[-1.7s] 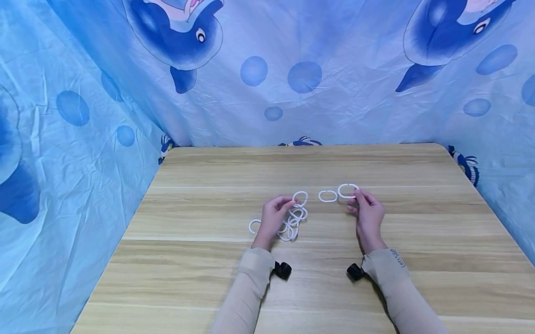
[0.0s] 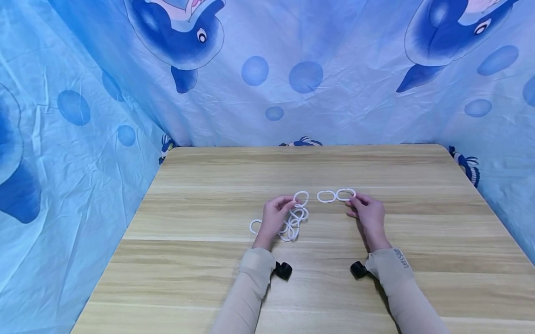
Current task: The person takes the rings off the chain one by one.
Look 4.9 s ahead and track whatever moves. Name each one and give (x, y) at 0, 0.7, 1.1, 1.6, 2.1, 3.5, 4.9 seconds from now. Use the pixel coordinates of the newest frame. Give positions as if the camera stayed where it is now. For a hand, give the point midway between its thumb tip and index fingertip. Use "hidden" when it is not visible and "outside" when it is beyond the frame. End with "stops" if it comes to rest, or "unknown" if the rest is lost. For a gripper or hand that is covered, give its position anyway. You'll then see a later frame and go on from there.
right hand: (350, 197) (351, 198) (351, 198) (352, 197) (347, 194) (310, 207) (303, 196)

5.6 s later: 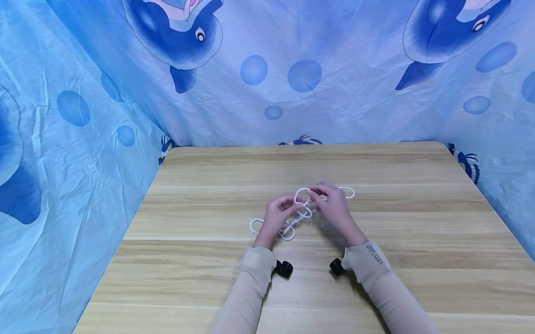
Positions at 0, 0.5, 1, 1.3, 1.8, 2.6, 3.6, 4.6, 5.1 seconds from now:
white oval plastic ring: (302, 196) (301, 195) (298, 192) (302, 188) (306, 185) (310, 184) (310, 184) (305, 189) (303, 191)
white oval plastic ring: (304, 211) (301, 208) (297, 205) (300, 204) (301, 201) (304, 201) (298, 195) stops
right hand: (303, 191) (301, 189) (301, 187) (304, 183) (309, 180) (313, 179) (313, 185) (308, 190) (306, 192)

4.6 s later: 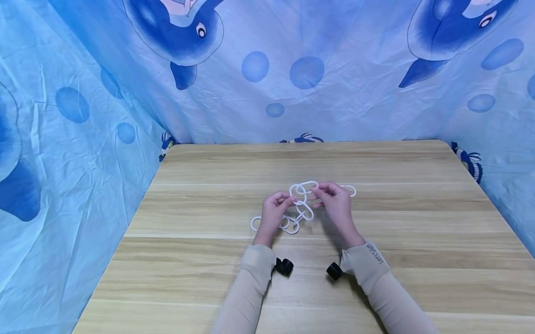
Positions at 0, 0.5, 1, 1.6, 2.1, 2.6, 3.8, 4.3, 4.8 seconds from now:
white oval plastic ring: (307, 187) (305, 190) (304, 191) (303, 191) (303, 191) (307, 190) (316, 182) (314, 184) (312, 187)

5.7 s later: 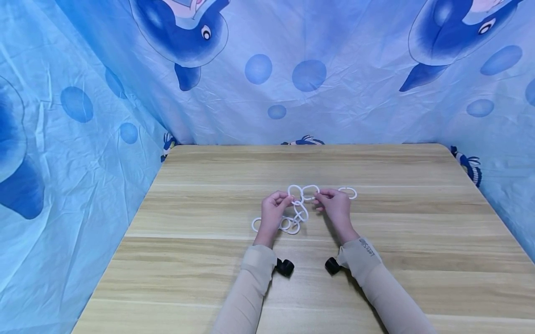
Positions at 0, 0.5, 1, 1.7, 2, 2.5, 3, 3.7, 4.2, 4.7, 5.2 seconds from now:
white oval plastic ring: (296, 194) (296, 194) (296, 194) (296, 194) (296, 194) (296, 194) (295, 194) (302, 198) stops
left hand: (289, 198) (289, 198) (289, 198) (289, 198) (289, 198) (288, 197) (289, 197) (294, 201) (297, 203) stops
right hand: (311, 194) (310, 196) (310, 196) (312, 195) (312, 194) (306, 193) (299, 193) (299, 194) (299, 198) (300, 197) (302, 194)

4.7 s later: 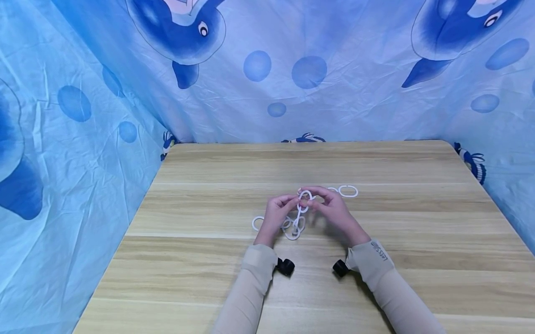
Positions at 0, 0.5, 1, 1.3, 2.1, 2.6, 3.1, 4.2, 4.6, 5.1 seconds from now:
white oval plastic ring: (305, 199) (306, 196) (308, 192) (312, 191) (315, 194) (317, 195) (319, 194) (324, 195) stops
right hand: (300, 196) (302, 193) (305, 188) (309, 187) (313, 192) (315, 193) (317, 192) (322, 194) stops

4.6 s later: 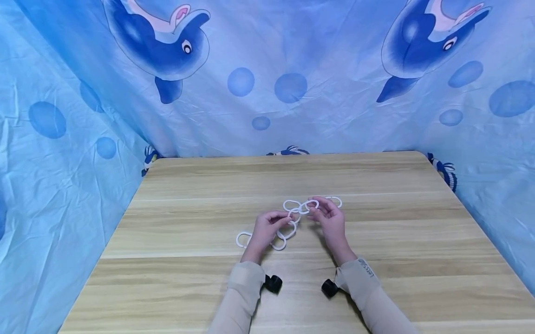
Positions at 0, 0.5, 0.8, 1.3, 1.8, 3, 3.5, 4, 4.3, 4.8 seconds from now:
white oval plastic ring: (309, 206) (308, 207) (307, 207) (304, 206) (302, 207) (302, 208) (303, 206) (304, 205) (311, 202) (320, 198)
right hand: (308, 205) (307, 206) (306, 208) (302, 210) (301, 211) (301, 212) (302, 211) (304, 209) (310, 205) (320, 200)

